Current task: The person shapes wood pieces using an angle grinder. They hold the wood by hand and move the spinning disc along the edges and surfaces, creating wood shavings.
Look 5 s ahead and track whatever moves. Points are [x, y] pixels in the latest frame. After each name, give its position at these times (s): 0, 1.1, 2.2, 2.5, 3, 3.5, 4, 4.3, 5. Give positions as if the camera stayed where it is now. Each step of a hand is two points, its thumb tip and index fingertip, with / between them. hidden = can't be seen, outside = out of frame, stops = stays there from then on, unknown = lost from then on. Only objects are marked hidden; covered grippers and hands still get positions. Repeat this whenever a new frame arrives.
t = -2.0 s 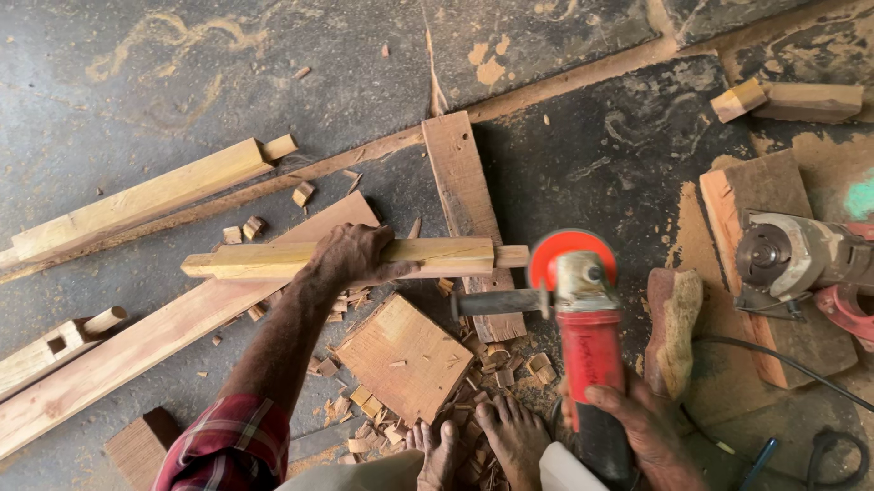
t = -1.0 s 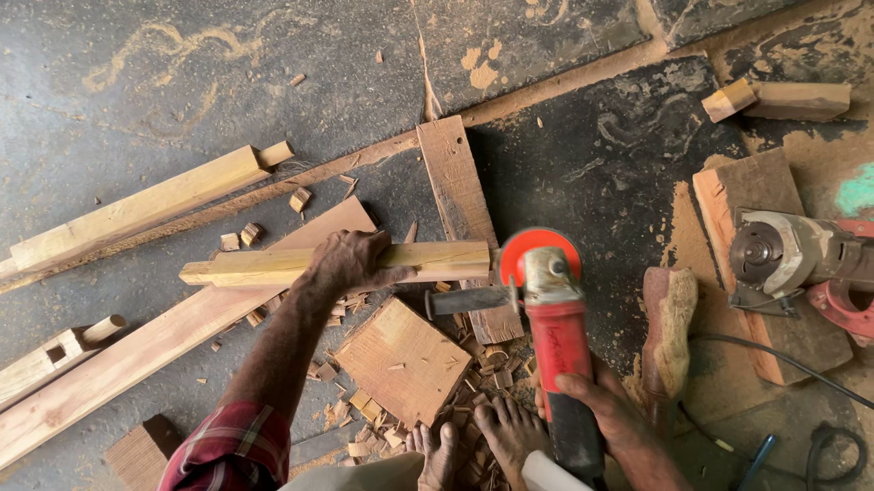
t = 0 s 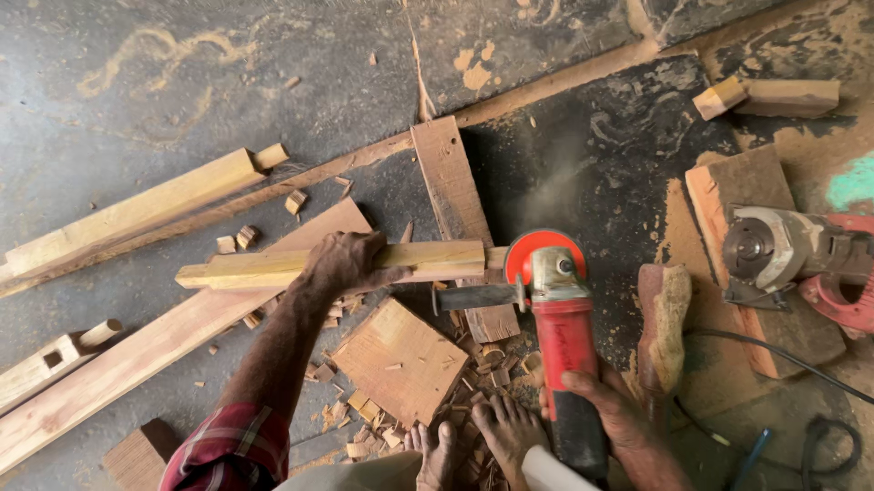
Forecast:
red angle grinder with orange disc: [564, 334] [585, 341] [575, 339] [546, 331] [552, 322] [560, 329] [562, 339] [574, 340] [596, 341]
left hand: [406, 276]/[375, 264] [405, 276]/[374, 265] [406, 268]/[378, 261] [404, 265]/[374, 262] [407, 265]/[378, 259] [405, 282]/[371, 265] [406, 277]/[373, 263] [406, 272]/[372, 263] [410, 280]/[383, 245]
right hand: [569, 379]/[549, 364] [590, 388]/[572, 372] [583, 388]/[566, 368] [554, 375]/[540, 350] [560, 368]/[545, 348] [568, 371]/[553, 355] [571, 383]/[551, 363] [586, 387]/[564, 368] [606, 387]/[582, 372]

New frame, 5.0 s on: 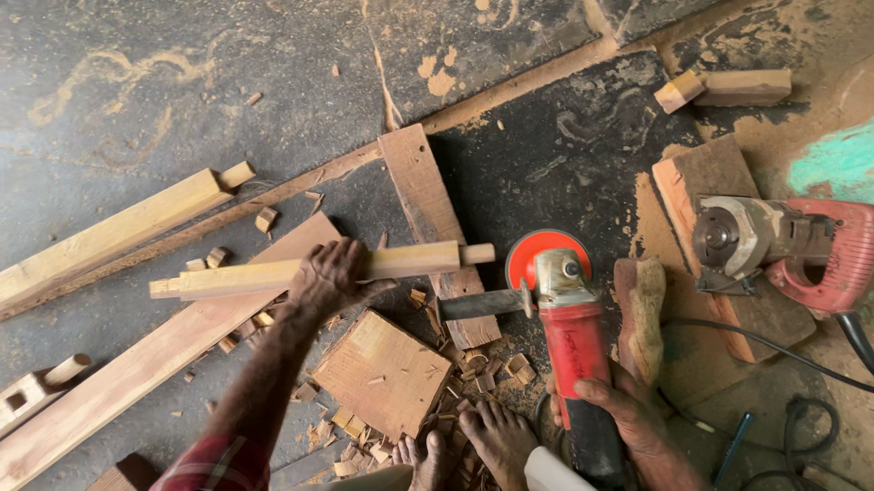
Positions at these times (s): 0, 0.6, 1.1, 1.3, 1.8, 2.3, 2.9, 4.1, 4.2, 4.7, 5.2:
red angle grinder with orange disc: [574, 338] [579, 348] [541, 333] [529, 324] [568, 330] [531, 325] [537, 333] [565, 334] [545, 331] [530, 325] [536, 328]
two-tone wooden rail with tenon ends: [325, 270] [323, 283] stops
left hand: [388, 289]/[358, 256] [391, 300]/[361, 257] [399, 291]/[363, 278] stops
right hand: [584, 384]/[562, 370] [587, 398]/[565, 382] [551, 377]/[532, 362] [534, 368]/[520, 350] [573, 374]/[553, 359] [540, 368]/[526, 352] [545, 374]/[527, 363] [572, 378]/[555, 360] [554, 377]/[537, 358] [538, 370]/[522, 347] [549, 376]/[529, 362]

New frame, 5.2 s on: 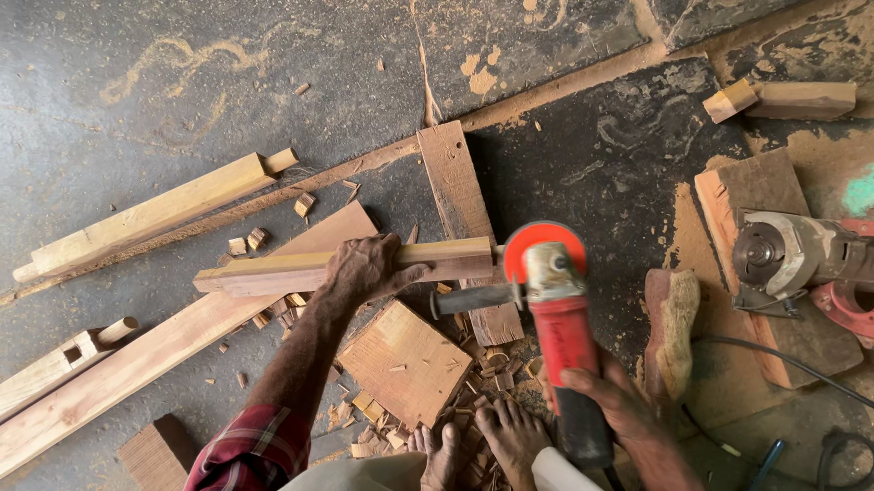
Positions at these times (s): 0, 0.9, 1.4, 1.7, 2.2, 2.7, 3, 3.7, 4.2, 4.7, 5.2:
red angle grinder with orange disc: [563, 330] [588, 344] [577, 346] [572, 334] [551, 323] [585, 332] [559, 324] [561, 336] stops
left hand: [426, 273]/[392, 266] [427, 279]/[392, 265] [426, 270]/[391, 264] [425, 265]/[393, 263] [423, 272]/[391, 260] [425, 274]/[390, 261] [425, 276]/[392, 261] [428, 291]/[393, 262] stops
right hand: [572, 379]/[552, 364] [591, 388]/[573, 369] [583, 389]/[563, 375] [578, 380]/[557, 363] [556, 366]/[543, 342] [588, 376]/[572, 353] [569, 371]/[555, 349] [567, 381]/[552, 362] [573, 381]/[552, 366] [573, 376]/[556, 361] [574, 380]/[553, 368]

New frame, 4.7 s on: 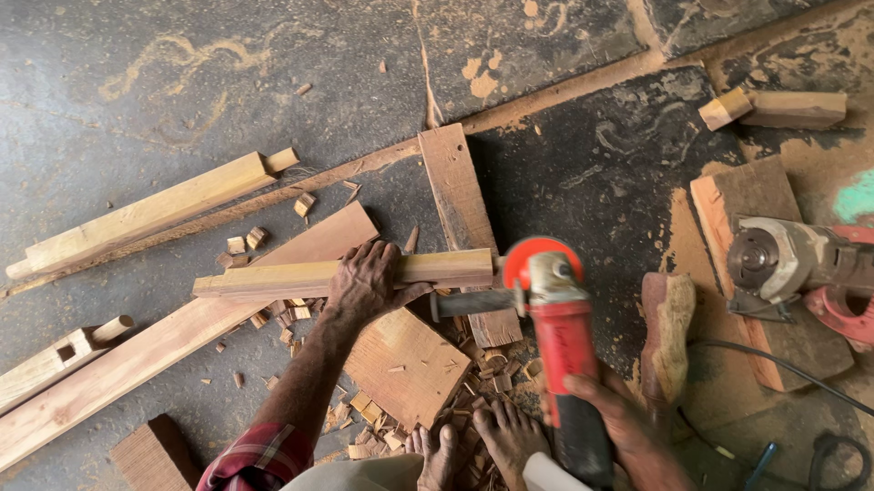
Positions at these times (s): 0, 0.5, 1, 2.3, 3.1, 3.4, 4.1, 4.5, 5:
red angle grinder with orange disc: [564, 338] [558, 337] [560, 333] [578, 333] [587, 325] [552, 315] [562, 314] [581, 324] [550, 315]
left hand: [427, 290]/[392, 257] [426, 288]/[391, 260] [427, 285]/[390, 264] [421, 278]/[392, 254] [418, 277]/[393, 252] [419, 277]/[392, 255] [420, 262]/[390, 254] stops
right hand: [572, 376]/[554, 361] [572, 380]/[551, 368] [571, 377]/[550, 364] [588, 376]/[569, 357] [595, 371]/[571, 362] [559, 354]/[544, 335] [570, 358]/[554, 341] [587, 368]/[568, 350] [555, 355]/[541, 336]

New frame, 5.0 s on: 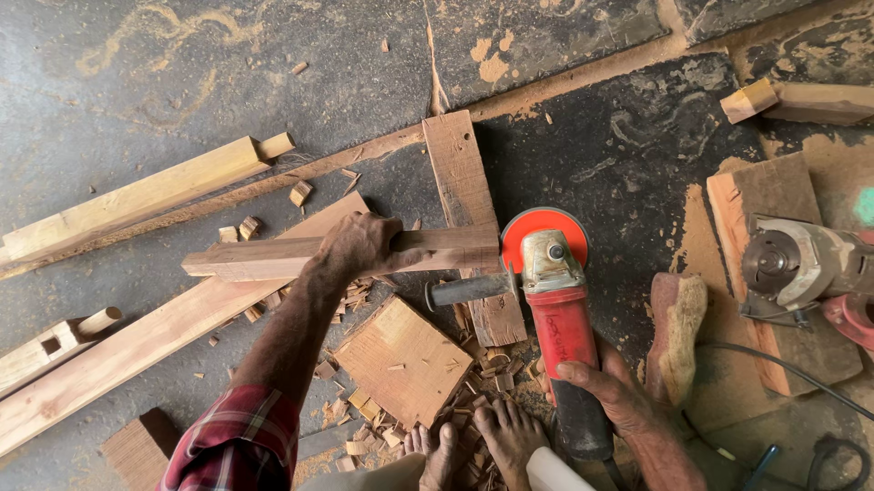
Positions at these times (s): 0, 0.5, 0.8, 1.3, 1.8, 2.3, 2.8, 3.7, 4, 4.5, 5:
red angle grinder with orange disc: [561, 321] [612, 335] [566, 330] [565, 329] [565, 327] [580, 333] [561, 317] [589, 335] [583, 330] [572, 328] [562, 327]
left hand: [423, 258]/[392, 247] [422, 253]/[391, 245] [421, 250]/[389, 244] [421, 255]/[389, 246] [422, 266]/[390, 249] [420, 248]/[391, 244] [419, 248]/[390, 242] [417, 244]/[384, 242] [415, 241]/[380, 242] [420, 255]/[387, 244] [423, 269]/[388, 251]
right hand: [567, 366]/[550, 341] [616, 381]/[593, 360] [576, 373]/[553, 357] [575, 372]/[553, 359] [574, 374]/[554, 352] [585, 379]/[564, 355] [568, 364]/[550, 341] [598, 387]/[571, 363] [588, 375]/[566, 352] [580, 372]/[554, 356] [574, 373]/[551, 359]

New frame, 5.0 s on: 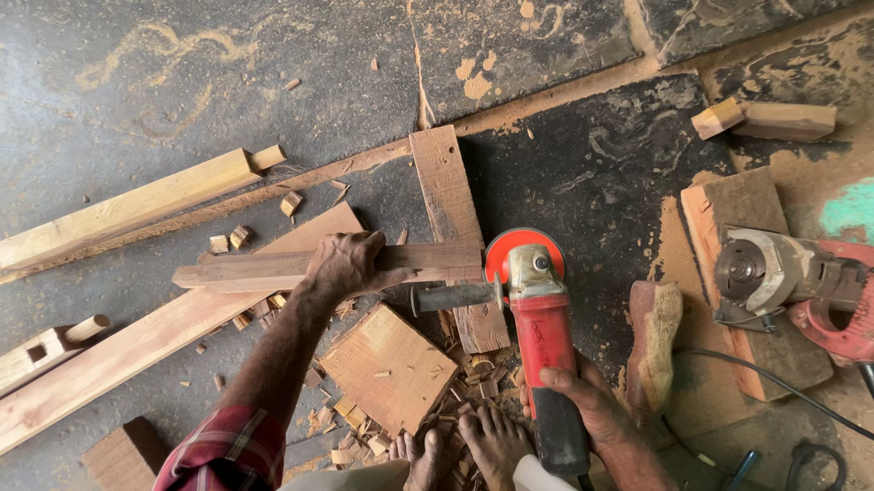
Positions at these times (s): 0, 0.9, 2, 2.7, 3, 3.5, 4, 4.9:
red angle grinder with orange disc: [544, 331] [591, 356] [566, 347] [578, 370] [564, 364] [549, 357] [595, 386] [564, 375]
two-tone wooden rail with tenon ends: [344, 266] [343, 268] [348, 278] [345, 292] [348, 293] [351, 285] [347, 290] [349, 300]
left hand: [410, 277]/[377, 260] [407, 276]/[381, 260] [412, 302]/[394, 263] [413, 316]/[395, 263] [416, 319]/[395, 256] [416, 311]/[397, 260] [414, 314]/[395, 263] [408, 318]/[387, 267]
right hand: [553, 376]/[534, 364] [598, 402]/[575, 381] [568, 390]/[554, 363] [585, 420]/[561, 401] [570, 412]/[550, 393] [558, 408]/[538, 373] [600, 435]/[575, 414] [578, 424]/[554, 401]

